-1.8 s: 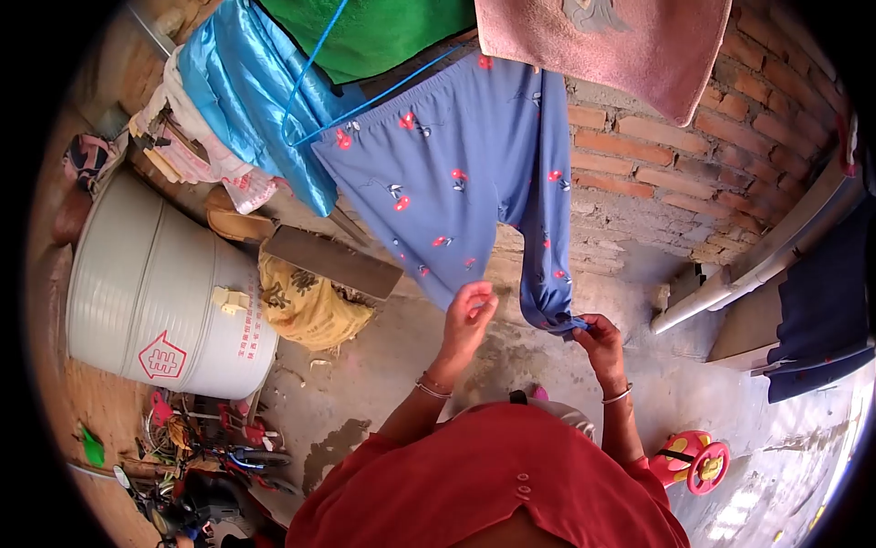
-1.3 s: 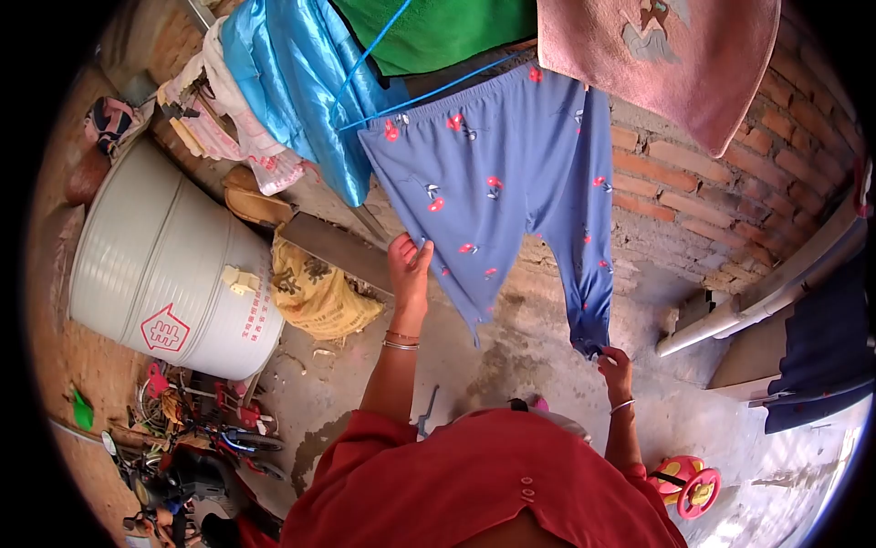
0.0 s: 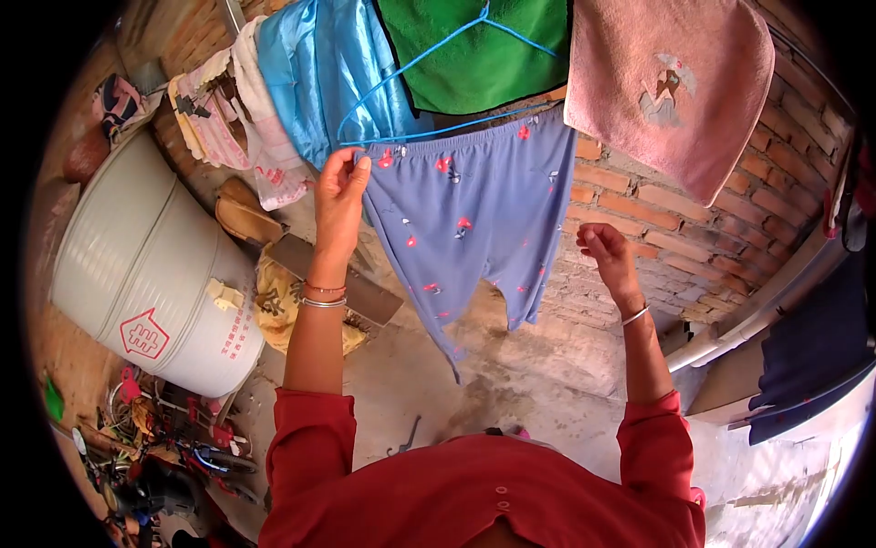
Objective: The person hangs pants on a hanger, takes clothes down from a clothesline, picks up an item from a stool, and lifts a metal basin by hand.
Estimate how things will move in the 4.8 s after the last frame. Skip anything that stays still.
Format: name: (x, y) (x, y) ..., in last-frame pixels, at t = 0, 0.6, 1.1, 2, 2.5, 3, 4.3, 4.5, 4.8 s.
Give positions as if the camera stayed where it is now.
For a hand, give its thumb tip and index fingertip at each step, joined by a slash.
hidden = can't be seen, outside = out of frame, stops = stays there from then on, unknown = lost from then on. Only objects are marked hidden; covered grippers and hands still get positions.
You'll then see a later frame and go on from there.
blue cherry-print pants: (476, 212) (464, 227) (472, 227) (483, 239) (487, 230) (485, 223) (495, 222) stops
blue wire hanger: (472, 79) (474, 76) (472, 78) (485, 82) (484, 87) (482, 103) stops
left hand: (367, 160)/(367, 152) (343, 156)/(354, 137) (341, 142)/(367, 137) (352, 146)/(378, 140) (392, 179)/(391, 165) (383, 185)/(381, 184) (416, 272)/(411, 261) (407, 288)/(406, 283) (393, 293)/(392, 292)
right hand: (588, 233)/(582, 229) (585, 107)/(575, 104) (593, 110)/(583, 112) (611, 112)/(600, 114) (615, 122)/(602, 115) (602, 153)/(601, 143) (567, 266)/(568, 259) (566, 282)/(566, 276) (568, 294)/(568, 288)

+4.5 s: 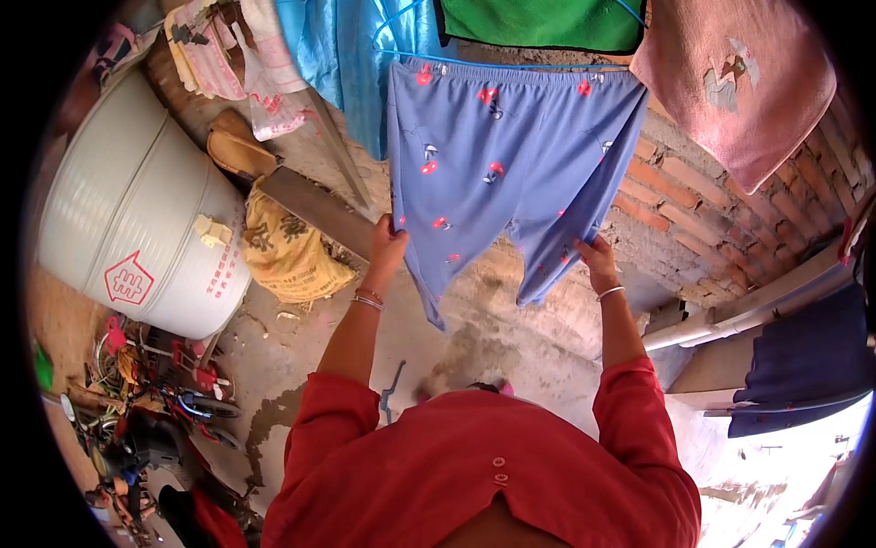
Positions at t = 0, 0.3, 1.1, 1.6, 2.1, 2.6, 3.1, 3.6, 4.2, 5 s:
left hand: (404, 228)/(403, 222) (388, 232)/(387, 231) (374, 234)/(373, 239) (362, 234)/(366, 235) (357, 234)/(355, 235) (362, 236)/(361, 235) (363, 238)/(361, 237) (371, 244)/(369, 244) (378, 249)/(375, 249) (378, 246)/(376, 247)
right hand: (576, 241)/(576, 234) (577, 254)/(576, 247) (591, 261)/(589, 259) (610, 265)/(609, 266) (618, 271)/(615, 269) (614, 278)/(608, 278) (597, 278)/(602, 278) (576, 282)/(585, 275) (556, 278)/(562, 272) (566, 269)/(569, 265)

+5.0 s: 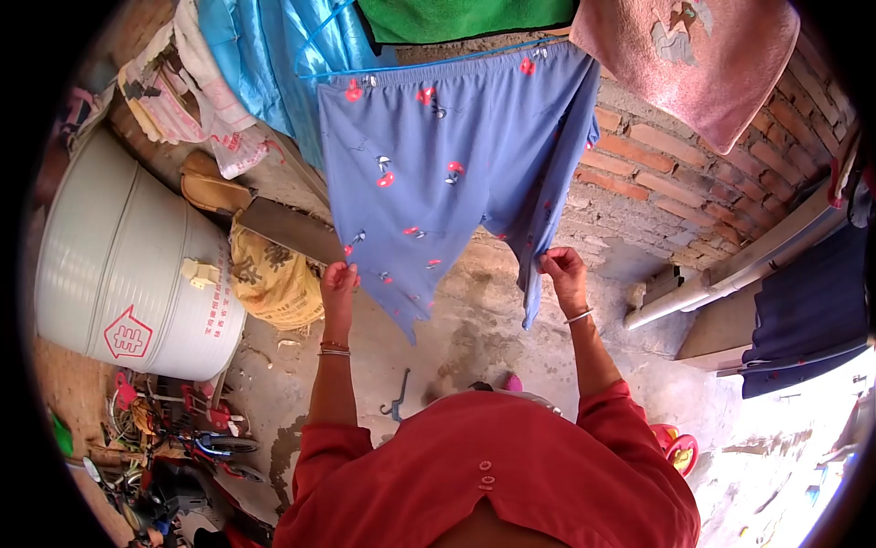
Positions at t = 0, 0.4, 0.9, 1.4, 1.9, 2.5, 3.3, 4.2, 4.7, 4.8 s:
left hand: (352, 266)/(350, 266) (335, 262)/(335, 261) (320, 254)/(322, 254) (338, 262)/(338, 260) (338, 260)/(337, 260) (331, 260)/(330, 259) (334, 260)/(335, 261) (341, 268)/(338, 263) (346, 274)/(343, 271) (345, 275)/(344, 273)
right hand: (543, 257)/(546, 253) (587, 241)/(587, 240) (626, 229)/(626, 228) (622, 236)/(622, 231) (614, 232)/(611, 231) (627, 230)/(624, 230) (629, 233)/(627, 232) (619, 237)/(615, 237) (613, 248)/(612, 243) (613, 248)/(612, 243)

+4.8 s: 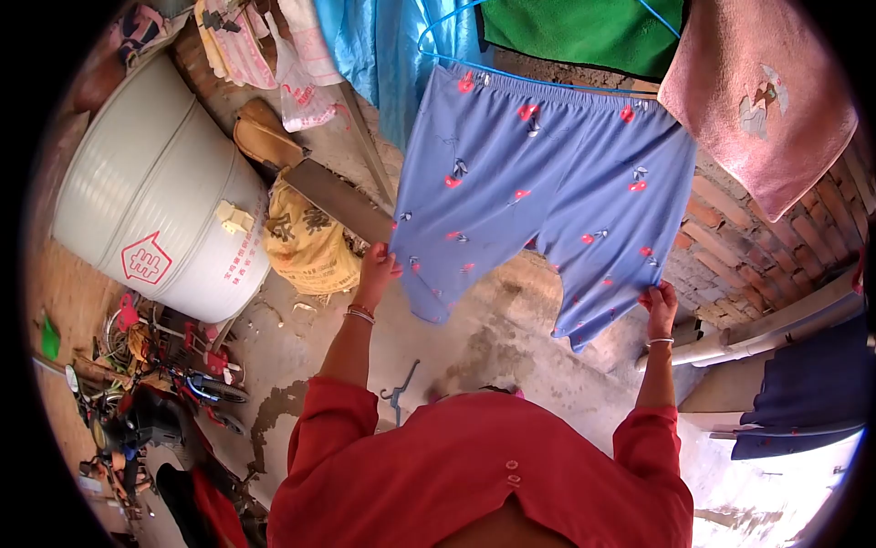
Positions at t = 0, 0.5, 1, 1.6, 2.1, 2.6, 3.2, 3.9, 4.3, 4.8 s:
blue cherry-print pants: (542, 185) (537, 183) (537, 187) (536, 195) (540, 192) (545, 181) (559, 170) (559, 166) (541, 168) (524, 188)
blue wire hanger: (564, 33) (564, 33) (564, 33) (564, 33) (564, 33) (564, 33) (564, 33) (588, 22) (586, 22) (576, 14)
left hand: (395, 253)/(393, 251) (392, 264)/(392, 260) (388, 269)/(389, 266) (382, 267)/(382, 268) (388, 268)/(387, 268) (402, 269)/(402, 265) (432, 179)/(429, 172) (478, 82)/(477, 71) (463, 84)/(468, 79) (466, 99)/(481, 85)
right hand: (652, 287)/(653, 283) (645, 289)/(646, 285) (646, 285)/(643, 287) (658, 285)/(651, 293) (653, 286)/(646, 294) (646, 287)/(639, 292) (635, 276)/(629, 277) (646, 188)/(638, 184) (627, 113)/(621, 108) (531, 36)/(530, 32)

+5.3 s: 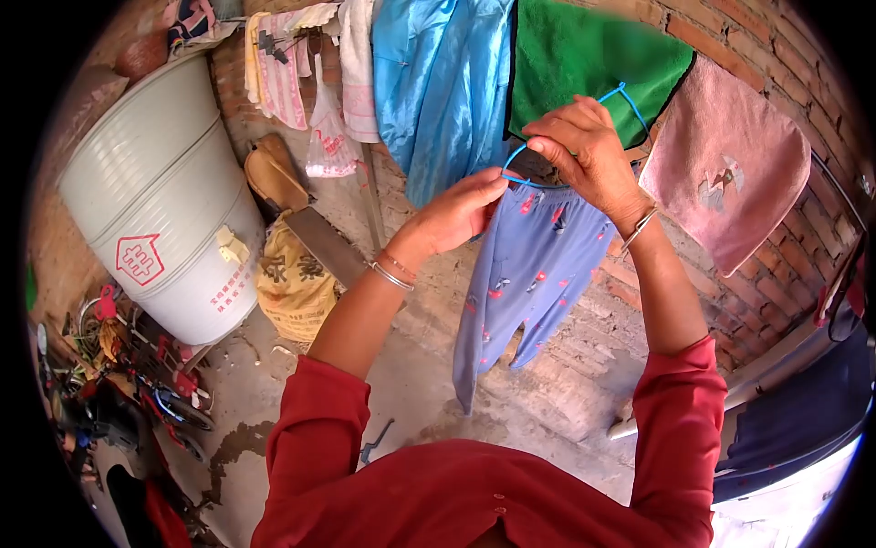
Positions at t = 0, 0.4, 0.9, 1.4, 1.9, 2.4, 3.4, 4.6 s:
blue cherry-print pants: (527, 267) (535, 276) (532, 272) (523, 258) (524, 250) (558, 249) (543, 229) (576, 255)
blue wire hanger: (591, 126) (596, 133) (590, 132) (580, 125) (588, 125) (597, 127) (570, 113) (573, 110)
left hand: (500, 180)/(521, 176) (525, 217)/(545, 195) (503, 196)/(517, 181) (479, 162)/(480, 160) (501, 137)/(505, 137) (537, 168)/(549, 135) (519, 110)/(528, 91) (674, 205)/(667, 192)
right hand: (535, 146)/(536, 131) (553, 156)/(553, 148) (547, 150)/(549, 143) (535, 134)/(540, 129) (526, 148)/(531, 143) (589, 148)/(580, 126) (657, 183)/(651, 181) (632, 225)/(629, 192)

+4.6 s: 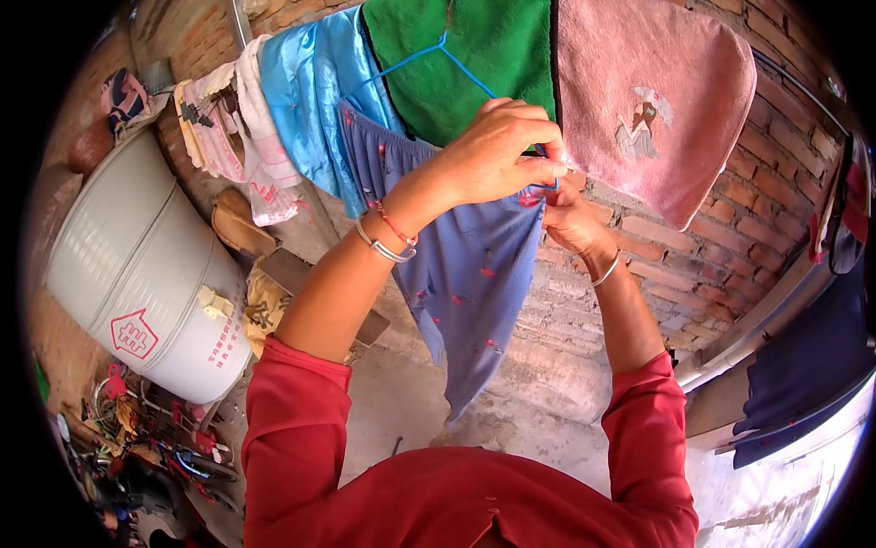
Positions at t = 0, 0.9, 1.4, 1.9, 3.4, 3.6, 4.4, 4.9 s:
blue cherry-print pants: (465, 260) (446, 261) (446, 269) (459, 267) (445, 237) (446, 226) (452, 220) (447, 231)
blue wire hanger: (445, 99) (434, 100) (431, 99) (445, 102) (440, 97) (450, 97) (464, 99) (464, 99)
left hand: (558, 171)/(547, 158) (545, 174)/(528, 162) (537, 178)/(521, 166) (554, 171)/(539, 161) (516, 143)/(527, 113) (412, 117)/(408, 91) (373, 223)/(366, 215) (344, 223)/(346, 222)
right hand: (526, 208)/(516, 170) (498, 217)/(484, 185) (493, 226)/(480, 200) (548, 211)/(550, 193) (555, 156)/(546, 140) (562, 158)/(556, 147) (566, 196)/(559, 192) (551, 229)/(539, 226)

